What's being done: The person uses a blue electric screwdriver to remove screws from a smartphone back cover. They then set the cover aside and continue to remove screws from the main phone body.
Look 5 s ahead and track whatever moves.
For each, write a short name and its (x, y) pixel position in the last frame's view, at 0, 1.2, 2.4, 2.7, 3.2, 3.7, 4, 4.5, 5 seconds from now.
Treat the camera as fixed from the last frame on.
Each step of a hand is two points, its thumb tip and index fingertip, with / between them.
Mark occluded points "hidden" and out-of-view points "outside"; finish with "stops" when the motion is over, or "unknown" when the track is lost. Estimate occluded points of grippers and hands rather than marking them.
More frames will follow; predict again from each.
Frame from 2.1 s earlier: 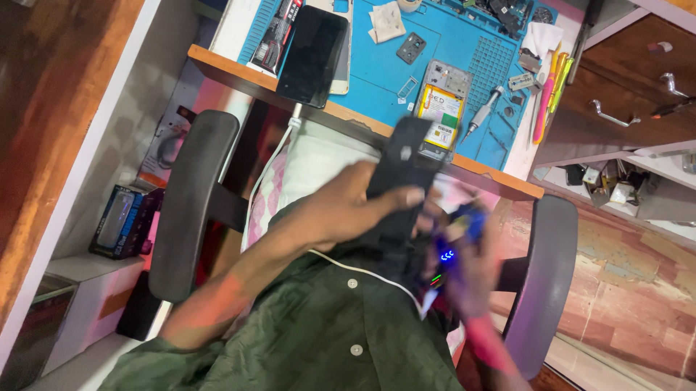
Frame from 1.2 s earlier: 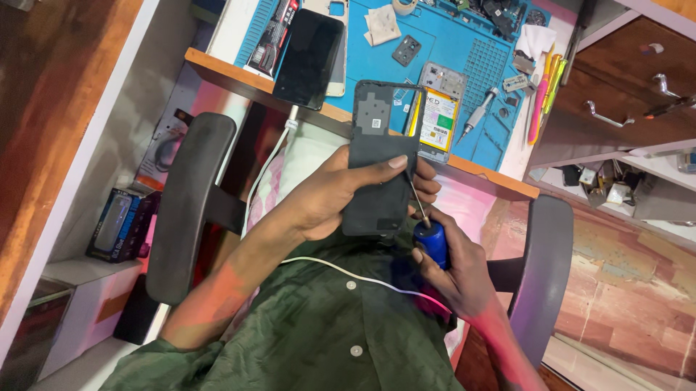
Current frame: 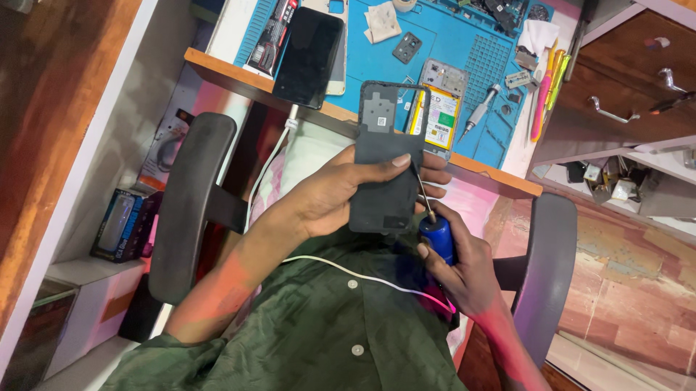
dark phone back cover: (388, 157) (395, 146) (392, 162) (396, 166) (384, 166) (387, 175) (388, 185) (387, 183) (392, 188)
blue electric screwdriver: (437, 241) (442, 237) (444, 236) (444, 234) (441, 236) (478, 227) (451, 240) (452, 236) (452, 233)
left hand: (404, 159)/(432, 157) (411, 154)/(433, 155) (405, 168)/(435, 153) (410, 172)/(436, 159) (400, 171)/(432, 153) (394, 194)/(427, 135) (404, 183)/(434, 145) (401, 182)/(430, 154) (407, 183)/(435, 155)
right hand: (420, 247)/(430, 206) (424, 243)/(434, 198) (429, 241)/(438, 200) (428, 239)/(439, 198) (426, 243)/(432, 199) (455, 227)/(469, 186) (434, 248)/(438, 206) (435, 245)/(439, 202) (435, 241)/(439, 197)

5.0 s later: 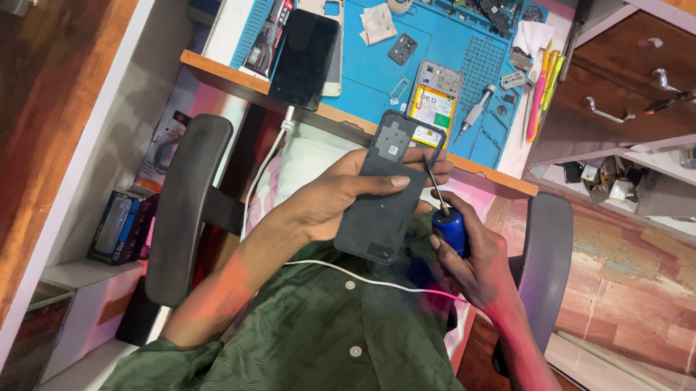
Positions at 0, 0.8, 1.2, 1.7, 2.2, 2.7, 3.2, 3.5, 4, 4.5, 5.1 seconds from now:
dark phone back cover: (389, 187) (391, 182) (374, 200) (421, 215) (376, 211) (364, 224) (365, 281) (362, 288) (348, 290) (351, 285) (354, 279)
blue electric screwdriver: (450, 232) (457, 226) (544, 203) (444, 184) (414, 178) (409, 207) (380, 246) (379, 254) (368, 256) (369, 252) (372, 246)
razor blade: (512, 79) (512, 79) (512, 79) (512, 79) (520, 74) (526, 79) (471, 268) (463, 294) (532, 287) (480, 284) (476, 283)
left hand: (404, 182)/(432, 154) (405, 182)/(430, 146) (390, 194)/(420, 164) (429, 201)/(451, 199) (387, 197)/(408, 207) (382, 237)/(408, 229) (365, 302)/(374, 306) (358, 311)/(368, 313) (347, 312)/(353, 315) (349, 307)/(362, 307) (352, 298)/(360, 302)
right hand: (433, 240)/(437, 196) (437, 234)/(451, 186) (515, 194)/(537, 167) (457, 212)/(457, 166) (532, 69)/(542, 55) (519, 83)/(529, 72) (467, 249)/(455, 241) (458, 278)/(448, 271) (530, 275)/(513, 264) (493, 281)/(481, 271) (481, 273)/(475, 265)

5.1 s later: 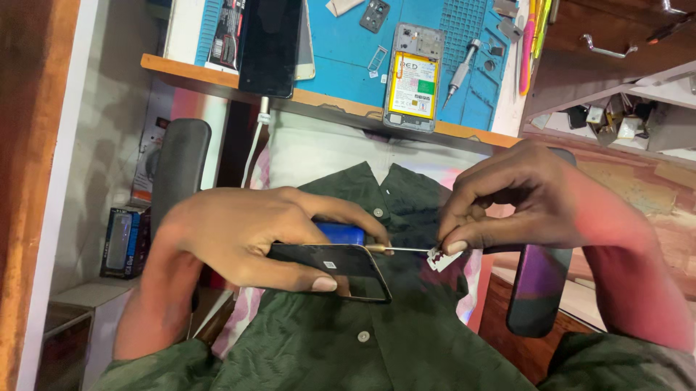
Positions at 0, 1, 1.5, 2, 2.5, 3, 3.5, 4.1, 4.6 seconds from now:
dark phone back cover: (326, 270) (319, 265) (311, 249) (324, 233) (335, 263) (321, 287) (343, 204) (390, 172) (343, 147)
blue electric screwdriver: (340, 235) (335, 230) (358, 234) (369, 199) (391, 229) (375, 264) (371, 158) (448, 162) (433, 222)
razor blade: (443, 257) (474, 265) (509, 38) (486, 30) stops
left hand: (324, 290)/(336, 292) (316, 283)/(331, 284) (323, 255)/(361, 242) (330, 215)/(358, 236) (355, 244)/(386, 246) (335, 273)/(385, 258) (348, 174)/(374, 180) (395, 147)/(422, 141) (351, 140)/(373, 68)
right hand: (457, 245)/(452, 238) (488, 247)/(474, 239) (519, 43)/(522, 30) (503, 73)/(496, 53) (468, 185)/(467, 170) (634, 103)/(627, 91) (620, 87)/(619, 59) (447, 155)/(432, 128) (423, 230)/(407, 192)

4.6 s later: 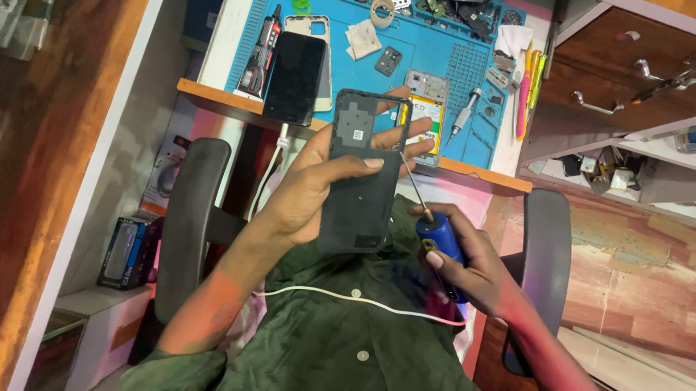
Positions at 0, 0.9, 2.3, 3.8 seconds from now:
dark phone back cover: (364, 172) (361, 183) (369, 197) (379, 204)
blue electric screwdriver: (442, 248) (433, 245) (425, 246) (434, 242)
left hand: (374, 166)/(397, 103) (370, 177)/(395, 117) (400, 173)/(411, 143) (406, 179)/(414, 150)
right hand: (432, 255)/(418, 217) (419, 245)/(408, 229) (411, 248)/(403, 223) (418, 245)/(417, 221)

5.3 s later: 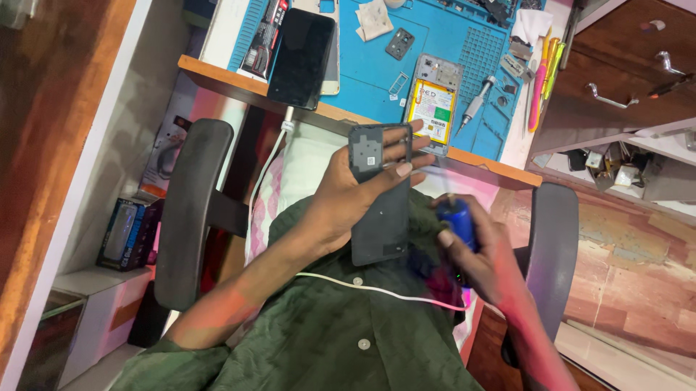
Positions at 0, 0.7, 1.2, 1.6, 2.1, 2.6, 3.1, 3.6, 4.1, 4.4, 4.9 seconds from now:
dark phone back cover: (381, 194) (376, 195) (386, 201) (388, 202) (393, 204) (372, 204) (373, 233) (357, 135) (321, 110) stops
blue electric screwdriver: (458, 230) (443, 233) (443, 229) (442, 232) (440, 232) (474, 222) (486, 215) (457, 222) (421, 243) stops
left hand: (407, 166)/(412, 129) (403, 168)/(418, 136) (410, 173)/(424, 138) (409, 174)/(426, 138) (416, 173)/(428, 138) (399, 180)/(416, 145) (389, 153)/(454, 175) (390, 130)/(426, 93) (346, 100)/(382, 74) (346, 98)/(380, 84) (357, 100)/(384, 77)
right hand: (443, 232)/(442, 204) (429, 239)/(426, 210) (429, 232)/(429, 203) (427, 234)/(428, 204) (425, 231)/(426, 202) (453, 221)/(459, 194) (462, 205)/(479, 170) (429, 218)/(441, 186) (405, 252)/(401, 216) (406, 247)/(406, 216) (406, 248)/(407, 215)

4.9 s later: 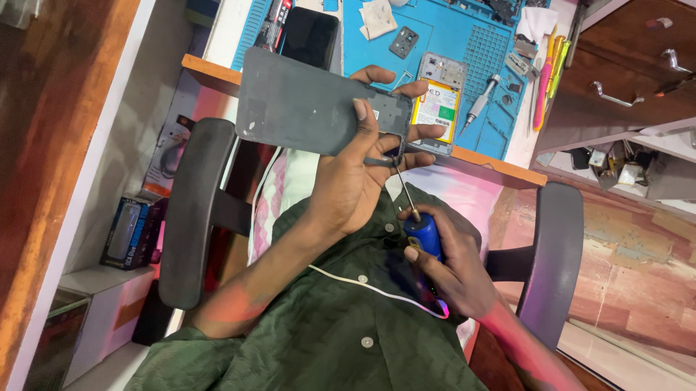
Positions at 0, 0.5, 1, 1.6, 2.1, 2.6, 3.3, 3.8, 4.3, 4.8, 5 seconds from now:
dark phone back cover: (323, 108) (326, 108) (323, 144) (321, 114) (320, 148) (336, 170) (317, 128) (320, 127) (326, 140) (339, 154) (336, 151)
blue electric screwdriver: (424, 241) (427, 241) (426, 249) (429, 250) (435, 248) (462, 225) (440, 239) stops
left hand: (358, 101)/(385, 78) (364, 105)/(392, 75) (365, 121)/(377, 82) (383, 125)/(401, 76) (409, 170)/(414, 112) (415, 187)/(409, 133) (391, 150)/(386, 112) (393, 152)/(388, 112) (395, 147)/(383, 112) (412, 153)/(399, 120) (409, 152)/(395, 118)
right hand: (407, 248)/(408, 215) (409, 245)/(407, 214) (417, 253)/(406, 216) (415, 255)/(405, 223) (422, 252)/(413, 218) (454, 223)/(454, 191) (422, 251)/(419, 220) (422, 252)/(419, 220) (417, 247)/(418, 216) (424, 241)/(422, 212) (422, 241)/(422, 212)

